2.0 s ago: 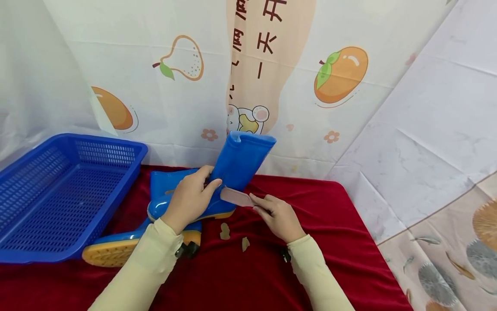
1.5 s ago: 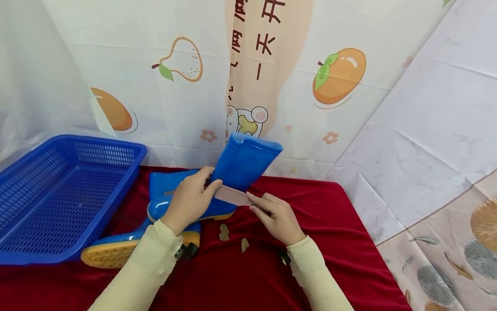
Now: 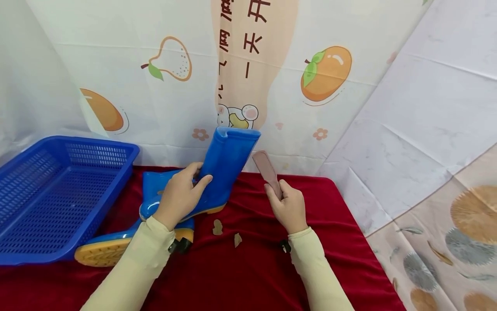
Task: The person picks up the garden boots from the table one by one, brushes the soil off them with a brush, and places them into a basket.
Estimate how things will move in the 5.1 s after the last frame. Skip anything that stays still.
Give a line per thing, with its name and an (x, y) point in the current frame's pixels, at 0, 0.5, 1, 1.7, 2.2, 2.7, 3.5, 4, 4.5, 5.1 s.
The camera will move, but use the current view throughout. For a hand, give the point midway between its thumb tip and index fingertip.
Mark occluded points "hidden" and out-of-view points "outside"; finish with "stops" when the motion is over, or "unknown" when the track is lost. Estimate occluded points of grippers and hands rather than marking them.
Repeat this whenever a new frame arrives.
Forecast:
blue rubber boot: (218, 175) (217, 175) (213, 169) (113, 136) (62, 139) (61, 167) stops
blue rubber boot: (141, 221) (141, 221) (141, 221) (141, 221) (141, 221) (141, 221) (141, 221) (141, 221) (157, 218) (167, 217)
pink cleaning brush: (269, 174) (274, 172) (281, 167) (273, 169) (271, 170) (268, 173) (266, 174) (258, 177) stops
brown soil patch: (161, 193) (161, 193) (161, 193) (161, 193) (161, 193) (161, 193) (161, 193) (161, 193) (167, 190) (172, 187)
left hand: (205, 172) (203, 170) (196, 159) (84, 125) (24, 128) (19, 159) (82, 140) (149, 186) (145, 195) (153, 190)
right hand: (272, 194) (279, 191) (282, 184) (276, 183) (272, 183) (270, 185) (268, 186) (262, 189) stops

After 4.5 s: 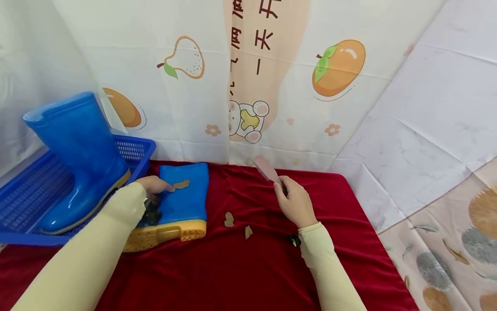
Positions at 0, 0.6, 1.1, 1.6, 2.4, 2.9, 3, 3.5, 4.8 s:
blue rubber boot: (175, 209) (184, 208) (184, 210) (190, 211) (196, 199) (223, 160) (223, 158) (206, 163) (189, 165)
pink cleaning brush: (270, 174) (272, 173) (272, 174) (271, 175) (271, 176) (271, 177) (271, 177) (270, 175) (226, 178)
brown soil patch: (182, 184) (185, 181) (185, 183) (193, 189) (190, 177) (193, 151) (199, 151) (206, 160) (205, 171)
left hand: (160, 189) (168, 184) (167, 188) (175, 191) (179, 179) (183, 152) (189, 154) (196, 164) (200, 171)
right hand: (273, 185) (275, 184) (275, 185) (275, 186) (275, 187) (274, 187) (274, 187) (273, 187) (231, 184)

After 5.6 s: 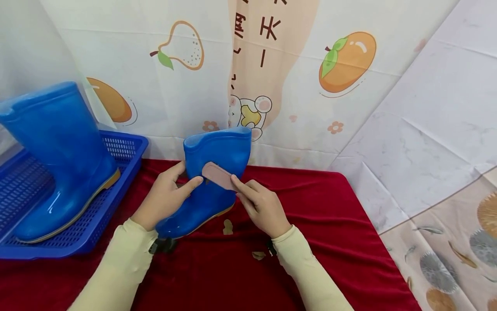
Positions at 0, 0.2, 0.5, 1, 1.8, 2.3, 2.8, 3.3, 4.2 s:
pink cleaning brush: (226, 181) (230, 178) (236, 181) (231, 186) (238, 189) (236, 186) (230, 185) stops
brown soil patch: (205, 179) (208, 177) (211, 171) (226, 217) stops

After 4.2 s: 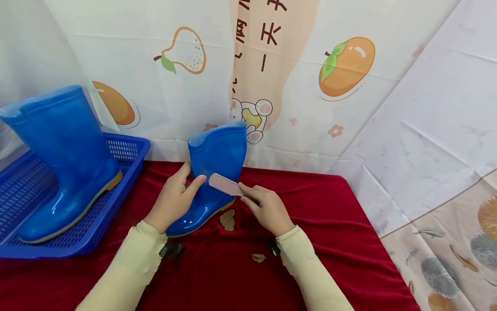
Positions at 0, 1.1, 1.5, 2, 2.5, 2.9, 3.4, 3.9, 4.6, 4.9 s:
blue rubber boot: (211, 181) (203, 171) (204, 173) (210, 176) (204, 182) (210, 194) (207, 179) (222, 177) (212, 180) (212, 180)
pink cleaning brush: (232, 188) (263, 163) (267, 160) (263, 171) (244, 179) (246, 187) (236, 185) (239, 181) (235, 186) (233, 187)
left hand: (199, 168) (182, 160) (179, 163) (187, 170) (188, 165) (196, 185) (205, 192) (199, 172) (189, 172) (191, 174)
right hand: (238, 193) (268, 171) (271, 170) (262, 174) (249, 184) (243, 190) (243, 190) (246, 186) (240, 192) (238, 193)

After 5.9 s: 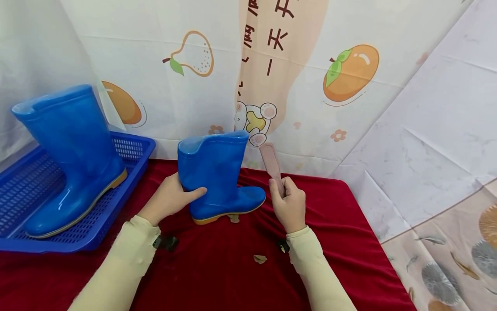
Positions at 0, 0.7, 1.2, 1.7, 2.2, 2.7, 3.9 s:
blue rubber boot: (217, 181) (218, 182) (219, 179) (214, 168) (207, 164) (203, 162) (94, 117)
left hand: (198, 179) (198, 180) (200, 174) (193, 169) (187, 168) (182, 174) (84, 144)

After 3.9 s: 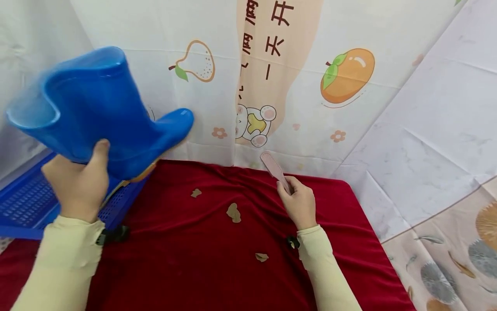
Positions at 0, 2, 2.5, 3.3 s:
blue rubber boot: (106, 121) (119, 185) stops

